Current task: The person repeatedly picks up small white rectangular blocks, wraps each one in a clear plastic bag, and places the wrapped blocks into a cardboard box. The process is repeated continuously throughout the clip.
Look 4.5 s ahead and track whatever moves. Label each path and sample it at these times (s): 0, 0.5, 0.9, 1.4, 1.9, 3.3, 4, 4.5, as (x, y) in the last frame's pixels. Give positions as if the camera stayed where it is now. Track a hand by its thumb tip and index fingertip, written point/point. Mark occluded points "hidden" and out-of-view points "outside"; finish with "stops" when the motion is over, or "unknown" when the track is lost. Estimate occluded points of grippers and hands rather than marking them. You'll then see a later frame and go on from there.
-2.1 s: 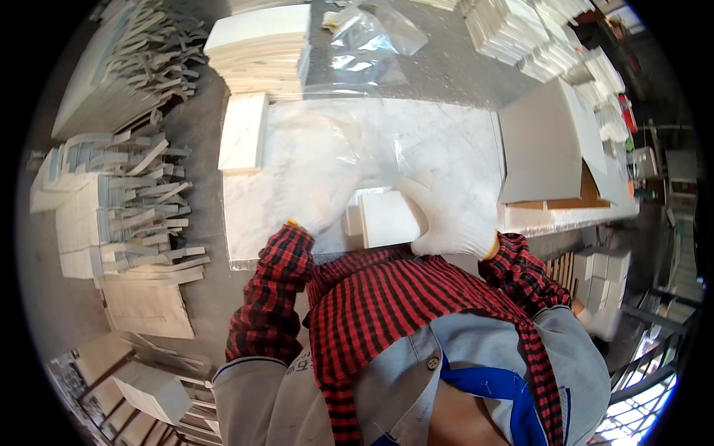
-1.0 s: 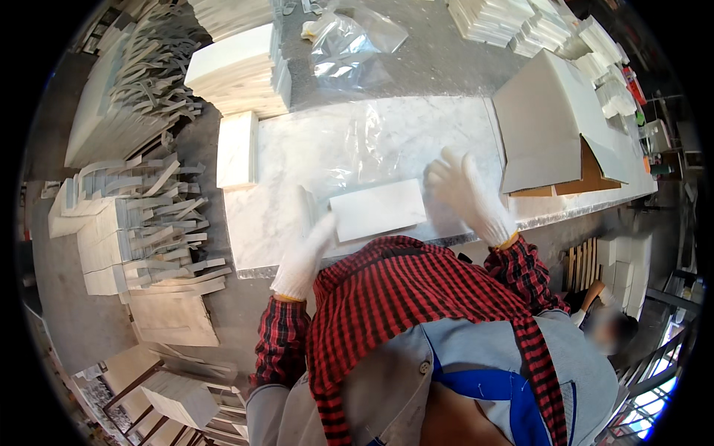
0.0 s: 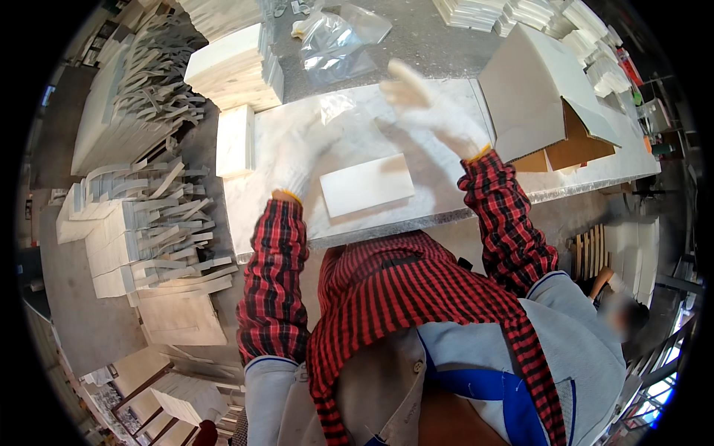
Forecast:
white marble tile block: (233, 140) (233, 140) (233, 140) (233, 140) (233, 140) (233, 140) (238, 148) (359, 163)
clear plastic wrapping sheet: (351, 132) (351, 115) (368, 221) (377, 213) (376, 210) (393, 178) (402, 186) (378, 212)
left hand: (340, 132)/(324, 111) (329, 111)/(312, 72) (341, 258)/(347, 240) (363, 234)/(368, 220) (360, 232)/(366, 220) (388, 187)/(393, 167) (387, 199)/(385, 184) (372, 208)/(337, 178)
right hand: (395, 112)/(391, 68) (399, 119)/(375, 85) (403, 246)/(387, 246) (412, 250)/(401, 242) (412, 200)/(407, 208) (438, 190)/(440, 179) (245, 143)/(225, 130) (377, 181)/(369, 141)

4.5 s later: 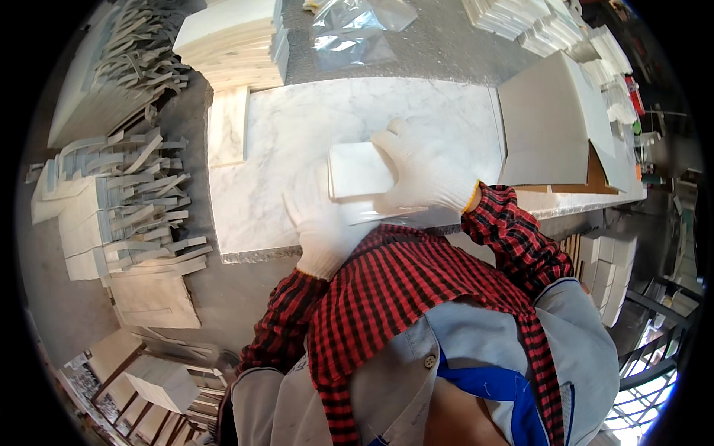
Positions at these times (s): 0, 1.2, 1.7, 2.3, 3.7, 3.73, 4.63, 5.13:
white marble tile block: (370, 169) (376, 190) stops
white marble tile block: (228, 126) (228, 126) (228, 126) (228, 126) (344, 179) (369, 190) (329, 266) (356, 230)
clear plastic wrapping sheet: (377, 210) (377, 210) (393, 255) (370, 162) (341, 154) (340, 154) (363, 180) (361, 157)
left hand: (374, 214)/(338, 178) (327, 179)/(318, 161) (330, 240)/(356, 206) (335, 153)/(341, 155) (340, 186)/(332, 181) (341, 179)/(336, 177) (333, 164)/(335, 170) (333, 161)/(338, 168)
right hand: (389, 192)/(384, 146) (441, 163)/(420, 153) (443, 268)/(424, 275) (389, 122)/(382, 130) (371, 183)/(336, 136) (393, 202)/(359, 150) (344, 269)/(338, 241) (371, 240)/(358, 201)

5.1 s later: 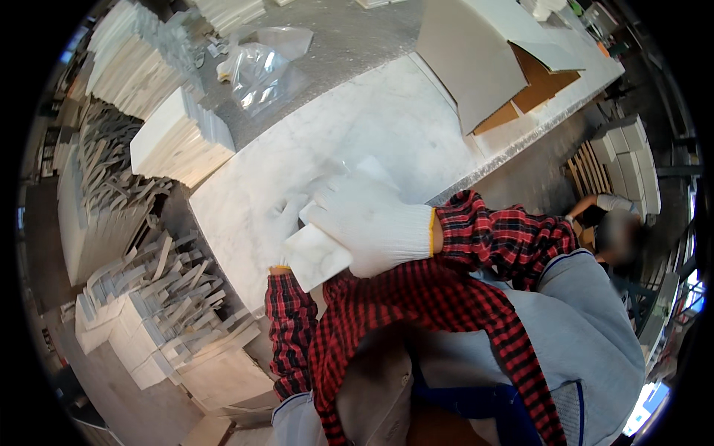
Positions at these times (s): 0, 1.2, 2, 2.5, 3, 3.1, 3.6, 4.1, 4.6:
white marble tile block: (329, 245) (337, 214) (337, 210) (355, 201) stops
clear plastic wrapping sheet: (329, 178) (320, 184) (314, 184) (330, 184) (364, 197) (365, 199) (365, 207) (357, 202) (355, 208)
left hand: (301, 195)/(308, 199) (300, 192)/(308, 199) (288, 183)/(289, 175) (297, 221)/(271, 197) (347, 211)/(327, 176) (355, 223)/(335, 183) (357, 232)/(330, 181) (348, 226)/(329, 172) (356, 235)/(328, 177)
right hand: (354, 247)/(326, 220) (369, 210)/(340, 191) (357, 211)/(327, 157) (358, 167)/(335, 152) (410, 226)/(396, 223) (412, 229)/(399, 222) (381, 212)/(348, 173) (373, 207)/(353, 173) (379, 220)/(342, 179)

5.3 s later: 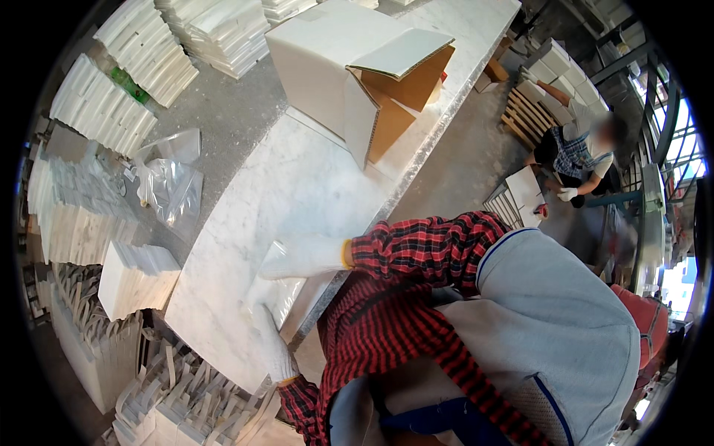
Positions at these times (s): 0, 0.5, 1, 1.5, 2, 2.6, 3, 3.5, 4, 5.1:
white marble tile block: (274, 284) (276, 293) (268, 279) (259, 300) (267, 304) (438, 241) (461, 145) (385, 91) hidden hidden
clear plastic wrapping sheet: (277, 287) (274, 294) (268, 280) (272, 291) (274, 297) (426, 245) (431, 157) (360, 105) hidden hidden
white cardboard box: (355, 78) (355, 78) (355, 78) (355, 78) (355, 78) (355, 78) (304, 94) (290, 111) (358, 82) (332, 100)
left hand: (259, 307)/(252, 303) (290, 320)/(235, 303) (273, 309)/(236, 298) (261, 300)/(250, 289) (299, 312)/(247, 293) (304, 153)/(283, 112) (281, 15)/(272, 6) (269, 44)/(272, 28) (323, 17)/(302, 28) (313, 18)/(290, 21)
right hand: (268, 277)/(277, 254) (300, 299)/(270, 261) (272, 261)/(268, 231) (298, 303)/(234, 269) (296, 299)/(234, 292) (437, 250)/(407, 207) (452, 158)/(426, 136) (378, 93)/(370, 79) (349, 87)/(343, 81) (328, 115)/(320, 111)

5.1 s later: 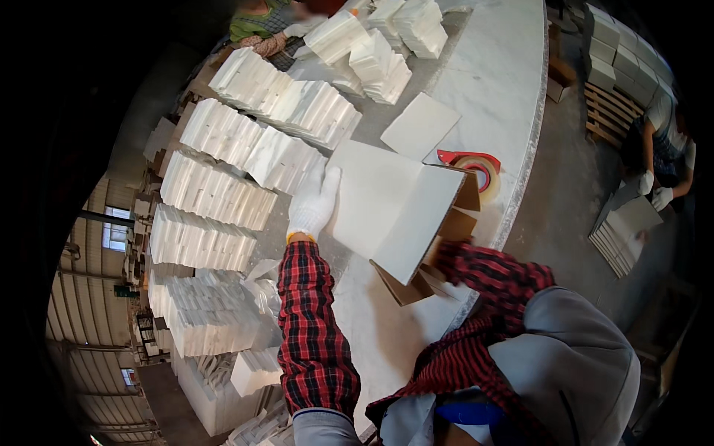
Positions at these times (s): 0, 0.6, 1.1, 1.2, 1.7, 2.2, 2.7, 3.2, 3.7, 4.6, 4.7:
white cardboard box: (396, 217) (387, 220) (391, 257) (387, 280) (345, 382) (351, 373) (339, 383) (319, 391) (331, 367) (314, 428) (325, 410)
white foam sheet: (419, 127) (419, 127) (419, 127) (419, 127) (419, 127) (419, 127) (419, 127) (419, 127) (410, 137) outside (302, 434)
left hand: (335, 169)/(322, 164) (318, 229)/(333, 213) (319, 272)/(338, 252) (317, 298)/(337, 277) (257, 412)/(272, 396) (315, 413)/(315, 400) (303, 419)/(297, 400) (319, 431)/(301, 418) (376, 409)/(356, 413) (383, 417)/(369, 415) (386, 421)/(372, 419)
right hand: (388, 252)/(383, 242) (452, 220)/(452, 191) (427, 244)/(452, 232) (418, 270)/(438, 254) (339, 367)/(351, 349) (355, 332)/(351, 326) (350, 343)/(339, 333) (373, 197)/(357, 189) (394, 142)/(387, 142) (287, 402)/(247, 374) (293, 389)/(260, 370)

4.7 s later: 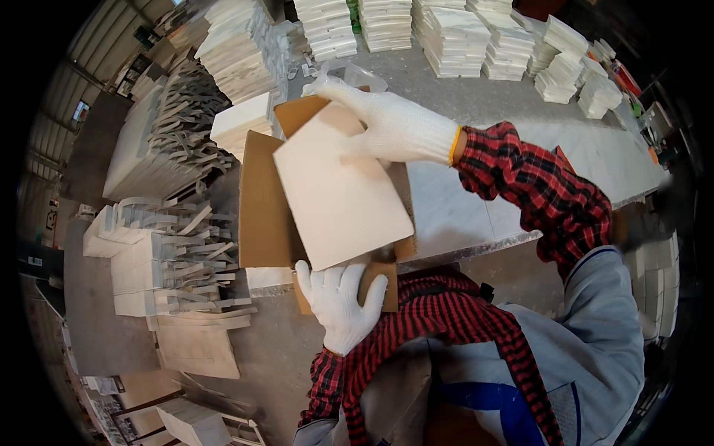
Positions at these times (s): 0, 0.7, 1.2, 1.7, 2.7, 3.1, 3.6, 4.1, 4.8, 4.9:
white cardboard box: (318, 212) (331, 200) (321, 202) (322, 210) (274, 224) (391, 183) (527, 147) (481, 127) stops
white foam sheet: (340, 190) (344, 210) (322, 186) (322, 186) (322, 186) (322, 186) (322, 186) hidden hidden hidden
clear plastic wrapping sheet: (344, 92) (344, 92) (344, 92) (344, 92) (344, 92) (344, 92) (344, 92) (344, 92) (342, 120) (342, 119)
left hand: (372, 278)/(364, 263) (378, 294)/(377, 288) (310, 305)/(291, 283) (280, 259)/(287, 290) (252, 282)/(257, 283) (359, 253)/(361, 252) (516, 193)/(506, 197) (412, 223)/(415, 207) (316, 167)/(314, 160) (316, 157)/(311, 150)
right hand: (348, 146)/(331, 98) (373, 187)/(361, 179) (345, 168)/(325, 156) (381, 207)/(381, 192) (315, 205)/(320, 145) (458, 161)/(445, 112) (577, 133)/(565, 95) (368, 99)/(367, 93) (352, 107)/(359, 115) (351, 106)/(358, 116)

